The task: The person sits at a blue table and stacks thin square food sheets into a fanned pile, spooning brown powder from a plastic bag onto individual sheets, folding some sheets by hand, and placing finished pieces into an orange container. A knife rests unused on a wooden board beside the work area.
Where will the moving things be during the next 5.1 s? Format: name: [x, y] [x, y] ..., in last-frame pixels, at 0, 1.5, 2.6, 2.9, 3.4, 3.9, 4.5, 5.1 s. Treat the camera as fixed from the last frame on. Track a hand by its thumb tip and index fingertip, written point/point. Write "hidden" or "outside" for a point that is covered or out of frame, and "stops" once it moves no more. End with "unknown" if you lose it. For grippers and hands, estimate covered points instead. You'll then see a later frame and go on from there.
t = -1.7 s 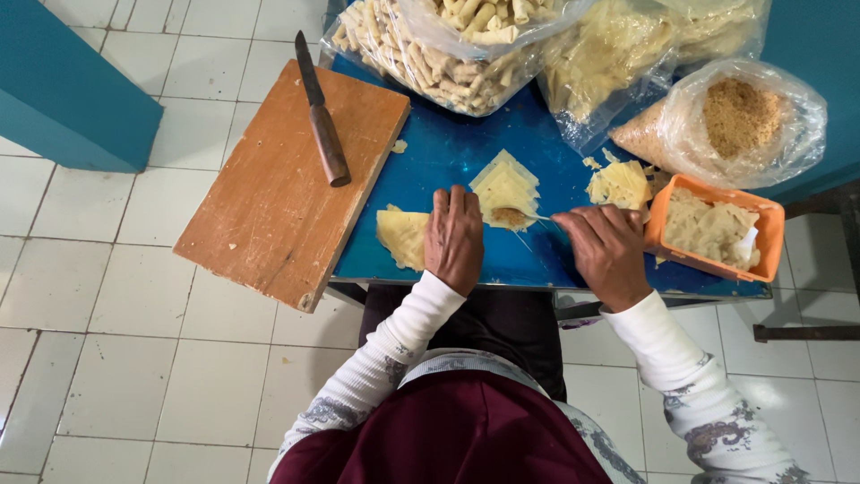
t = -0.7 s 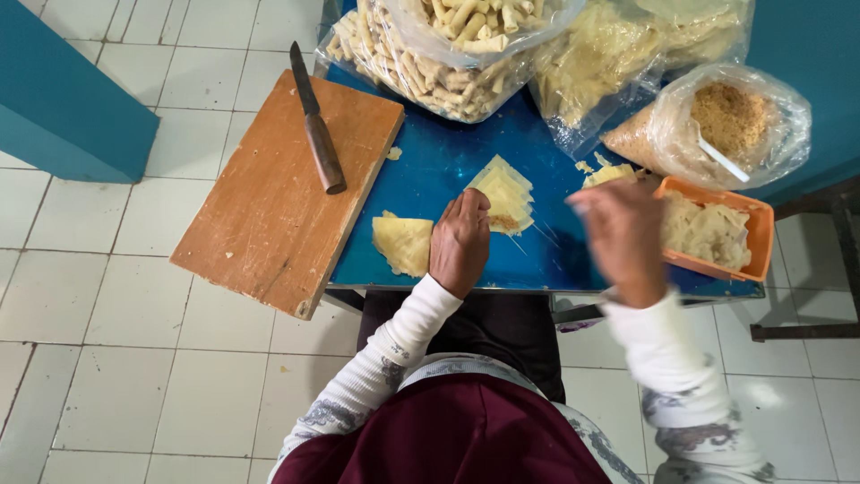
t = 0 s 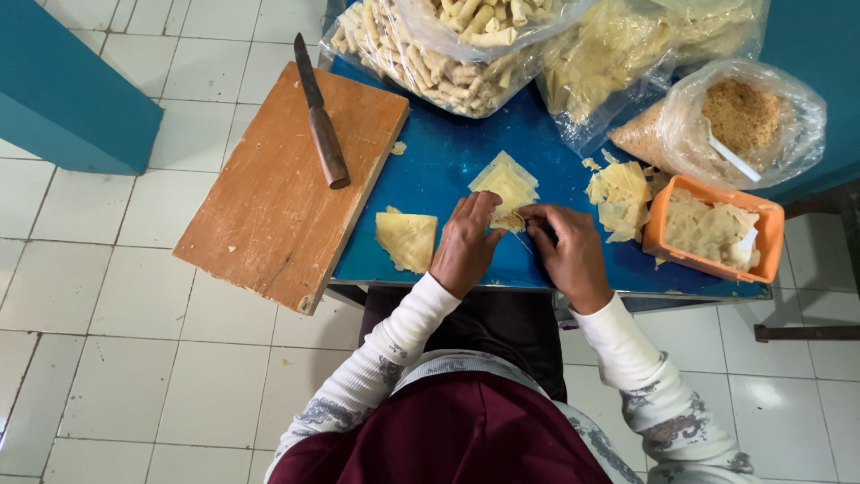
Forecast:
left hand: [504, 232]/[499, 202] [498, 201]/[497, 204] stops
right hand: [528, 224]/[526, 212] [515, 214]/[515, 206] [506, 217]/[514, 205] [503, 204]/[514, 202] [501, 205]/[516, 204] [516, 212]/[515, 204] [514, 210]/[516, 199] [535, 219]/[522, 211]

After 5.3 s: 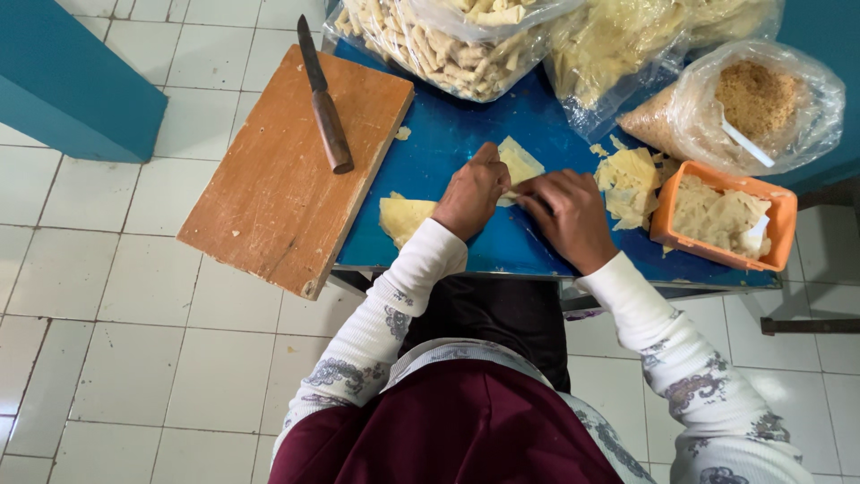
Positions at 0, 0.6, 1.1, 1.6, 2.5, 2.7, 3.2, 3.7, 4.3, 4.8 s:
white plastic spoon: [738, 138] [738, 138] [738, 138] [738, 138] [738, 138] [738, 138] [751, 127] [739, 122] [620, 163] [537, 186]
thin pale yellow pastry sheet: [512, 194] [512, 188] [511, 172] [508, 162] hidden hidden hidden hidden hidden hidden
left hand: [506, 184]/[505, 183] [502, 185]/[500, 188] [495, 228]/[505, 204] [507, 224]/[511, 201] [519, 236]/[525, 203] [516, 237]/[523, 204] [510, 236]/[520, 206] [493, 204]/[479, 188] [490, 201]/[472, 189] [489, 191]/[482, 189]
right hand: [518, 199]/[523, 191] [524, 195]/[518, 185] [532, 190]/[513, 162] [511, 176]/[497, 140] outside [743, 33]/[730, 36] [778, 154]/[776, 149] [760, 143]/[756, 133] [650, 183]/[643, 170] [566, 189]/[562, 188]

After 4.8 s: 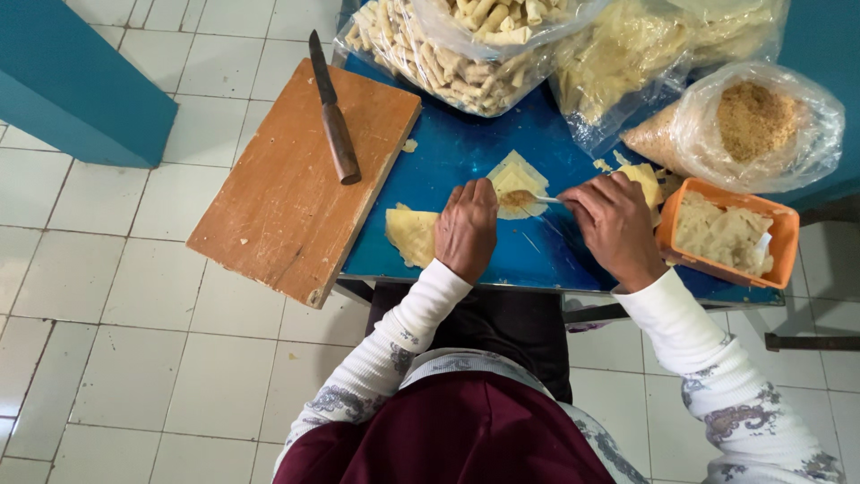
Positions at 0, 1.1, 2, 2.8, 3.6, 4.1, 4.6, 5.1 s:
white plastic spoon: [540, 199] [745, 164] stops
left hand: [493, 202]/[486, 201] [509, 221]/[505, 194] [513, 226]/[510, 195] [499, 191]/[506, 189] [506, 187]/[507, 188] [507, 187]/[504, 191] [507, 184]/[506, 188] [511, 181]/[509, 184]
right hand: [570, 202]/[565, 201] [573, 213]/[569, 204] [534, 213]/[531, 205] [526, 195]/[521, 189] [521, 204]/[523, 194] [528, 210]/[517, 199] [543, 216]/[515, 201] [542, 216]/[510, 210]

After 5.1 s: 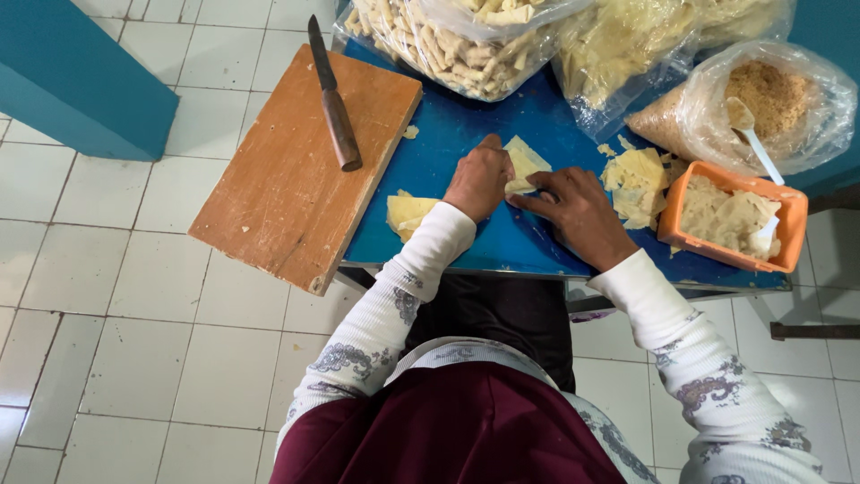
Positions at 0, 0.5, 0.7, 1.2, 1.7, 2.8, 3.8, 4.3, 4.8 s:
thin pale yellow pastry sheet: [519, 181] [517, 176] [518, 172] [513, 175] [513, 174] [518, 158] hidden hidden hidden
left hand: [514, 169]/[512, 172] [510, 168]/[510, 167] [516, 180]/[508, 176] [502, 187]/[507, 169] [501, 185]/[506, 166] [500, 223]/[511, 193] [494, 224]/[514, 193] [495, 195]/[489, 183] [485, 186]/[479, 172]
right hand: [545, 205]/[513, 199] [521, 185]/[528, 181] [524, 180]/[526, 175] [515, 183]/[523, 176] [518, 184]/[521, 175] [540, 156]/[503, 114] outside [758, 160]/[770, 159] [778, 170]/[771, 168]

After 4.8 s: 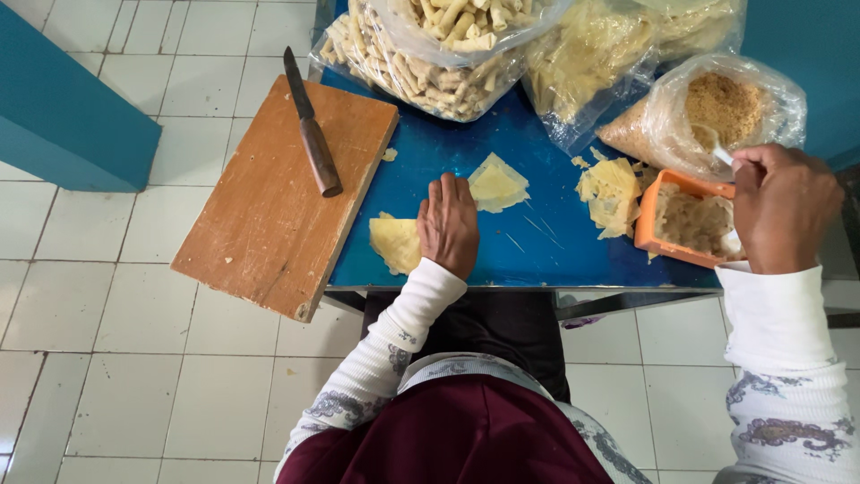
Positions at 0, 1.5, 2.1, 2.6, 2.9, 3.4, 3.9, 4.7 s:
white plastic spoon: [719, 151] [520, 188] [689, 128] [739, 129] stops
left hand: [468, 201]/[461, 188] [475, 190]/[469, 178] [484, 192]/[478, 178] [493, 210]/[486, 184] [492, 208]/[487, 180] [498, 213]/[490, 180] [497, 208]/[494, 186] [491, 187]/[488, 184]
right hand: [748, 171]/[741, 169] [539, 185]/[538, 187] [720, 152]/[713, 148] [542, 200]/[542, 185] [529, 191]/[534, 187] [518, 203]/[513, 184] [514, 185]/[513, 180] [504, 192]/[504, 185]

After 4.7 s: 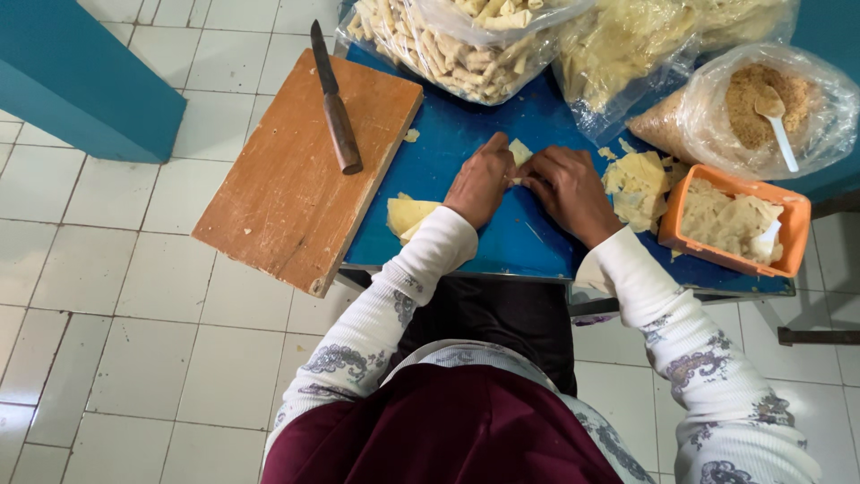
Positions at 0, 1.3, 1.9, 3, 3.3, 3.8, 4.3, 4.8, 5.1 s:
thin pale yellow pastry sheet: [519, 175] [514, 173] [515, 170] [517, 164] [516, 150] [536, 135] hidden hidden hidden
thin translucent pastry sheet: hidden hidden hidden [516, 169] [516, 169] [516, 169] [516, 169] [540, 166] [549, 214]
left hand: [511, 176]/[508, 173] [511, 171]/[515, 163] [514, 164]/[514, 161] [510, 208]/[509, 175] [520, 217]/[512, 178] [521, 208]/[513, 179] [498, 171]/[496, 154] [536, 155]/[536, 148] [541, 203]/[537, 185]
right hand: [524, 182]/[525, 174] [521, 173]/[525, 167] [518, 175]/[525, 168] [535, 178]/[522, 154] [545, 152]/[514, 117] [536, 132]/[530, 120] unknown

